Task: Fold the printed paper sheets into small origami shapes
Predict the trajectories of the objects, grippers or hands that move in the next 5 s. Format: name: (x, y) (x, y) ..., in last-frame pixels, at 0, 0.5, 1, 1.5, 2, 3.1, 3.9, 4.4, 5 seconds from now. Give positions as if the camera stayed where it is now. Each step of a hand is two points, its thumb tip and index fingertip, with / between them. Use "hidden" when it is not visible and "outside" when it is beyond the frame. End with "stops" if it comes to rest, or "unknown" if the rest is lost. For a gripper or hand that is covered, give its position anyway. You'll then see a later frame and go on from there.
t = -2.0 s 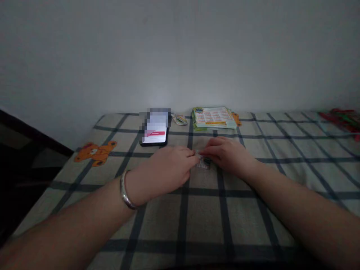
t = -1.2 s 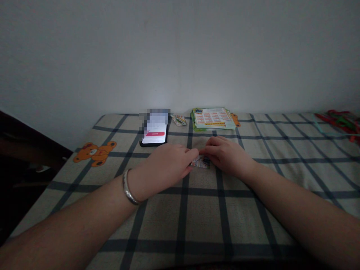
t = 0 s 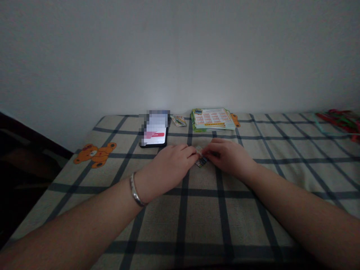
left hand: (190, 162)/(199, 157) (190, 163)/(197, 158) (188, 165)/(193, 161) (182, 159)/(188, 159) (187, 162)/(190, 160) (187, 162)/(192, 161) (191, 160)/(191, 156) (193, 159)/(199, 143) (195, 150)/(195, 152)
right hand: (208, 154)/(204, 155) (209, 157)/(202, 156) (213, 157)/(206, 160) (214, 158)/(209, 160) (215, 159)/(214, 163) (211, 160)/(206, 161) (207, 156)/(212, 155) (208, 157)/(208, 157) (207, 156)/(201, 149)

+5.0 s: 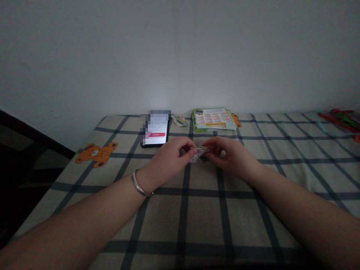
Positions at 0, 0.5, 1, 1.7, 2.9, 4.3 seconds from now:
left hand: (196, 150)/(195, 152) (193, 149)/(198, 150) (197, 155)/(197, 157) (193, 149)/(194, 152) (193, 154)/(195, 152) (194, 161)/(193, 162)
right hand: (208, 156)/(202, 149) (212, 151)/(211, 153) (212, 154)/(215, 157) (213, 149)/(206, 150) (210, 158)/(207, 159) (210, 160)/(209, 162)

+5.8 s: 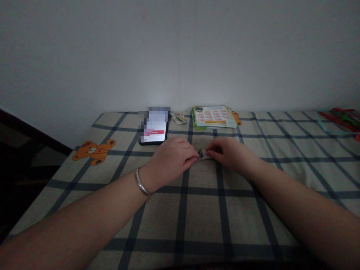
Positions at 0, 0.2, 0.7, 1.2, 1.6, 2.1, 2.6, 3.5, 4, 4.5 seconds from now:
left hand: (197, 159)/(198, 158) (197, 160)/(198, 158) (197, 159)/(199, 156) (194, 164)/(194, 164) (193, 164)/(190, 165) (193, 165)/(190, 166) (194, 162)/(191, 164) (196, 162)/(198, 160) (197, 161)/(198, 161) (197, 159)/(199, 157)
right hand: (209, 153)/(208, 155) (210, 153)/(209, 154) (208, 158)/(208, 157) (212, 162)/(210, 163) (211, 164)/(211, 165) (210, 159)/(209, 164) (211, 155)/(209, 159) (211, 154)/(210, 157) (211, 156)/(206, 158) (209, 157)/(206, 158)

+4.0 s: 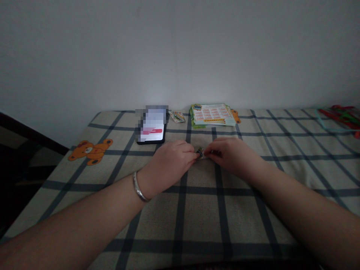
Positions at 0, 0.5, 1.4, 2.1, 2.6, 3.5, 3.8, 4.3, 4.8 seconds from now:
left hand: (196, 160)/(197, 160) (196, 158)/(198, 156) (194, 156)/(199, 155) (196, 155)/(198, 155) (196, 158)/(199, 157) (191, 160)/(197, 157) (192, 161)/(196, 158) (191, 167)/(196, 159) (190, 166)/(195, 159)
right hand: (210, 155)/(205, 157) (208, 156)/(204, 157) (208, 154)/(205, 156) (209, 153)/(204, 154) (210, 153)/(209, 159) (215, 157)/(212, 161) (217, 157)/(214, 160) (223, 153)/(219, 157) (219, 156)/(215, 158)

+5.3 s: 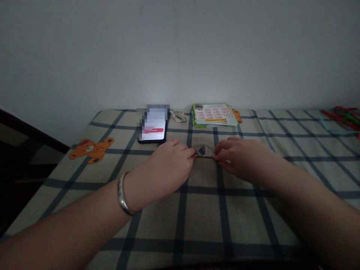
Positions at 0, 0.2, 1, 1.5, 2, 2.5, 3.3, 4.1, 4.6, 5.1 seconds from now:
left hand: (190, 166)/(193, 162) (189, 165)/(194, 160) (193, 160)/(199, 158) (191, 159)/(193, 158) (194, 155)/(196, 152) (193, 152)/(195, 148) (195, 150)/(197, 149) (197, 154)/(198, 151) (197, 153)/(201, 145) (196, 154)/(201, 145)
right hand: (221, 160)/(217, 162) (219, 161)/(218, 164) (211, 153)/(216, 156) (208, 154)/(209, 153) (208, 153)/(206, 150) (205, 157)/(199, 155) (204, 156)/(200, 156) (203, 157)/(202, 154) (203, 156)/(202, 152) (203, 153)/(201, 150)

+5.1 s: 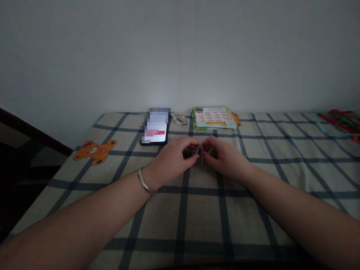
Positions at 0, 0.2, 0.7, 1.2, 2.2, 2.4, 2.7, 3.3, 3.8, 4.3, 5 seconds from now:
left hand: (196, 155)/(201, 147) (194, 155)/(203, 148) (195, 158)/(202, 155) (194, 160)/(198, 160) (197, 157)/(194, 157) (199, 157)/(194, 161) (197, 154)/(196, 156) (197, 150)/(196, 154) (196, 152)/(192, 156) (198, 151)/(198, 151) (197, 152)/(198, 154)
right hand: (203, 155)/(201, 152) (204, 154)/(200, 152) (207, 155)/(203, 156) (203, 160)/(203, 159) (200, 163)/(203, 155) (200, 162)/(204, 160) (203, 156)/(208, 159) (203, 154)/(201, 154) (203, 151)/(204, 153) (202, 152)/(204, 152) (203, 156)/(201, 155)

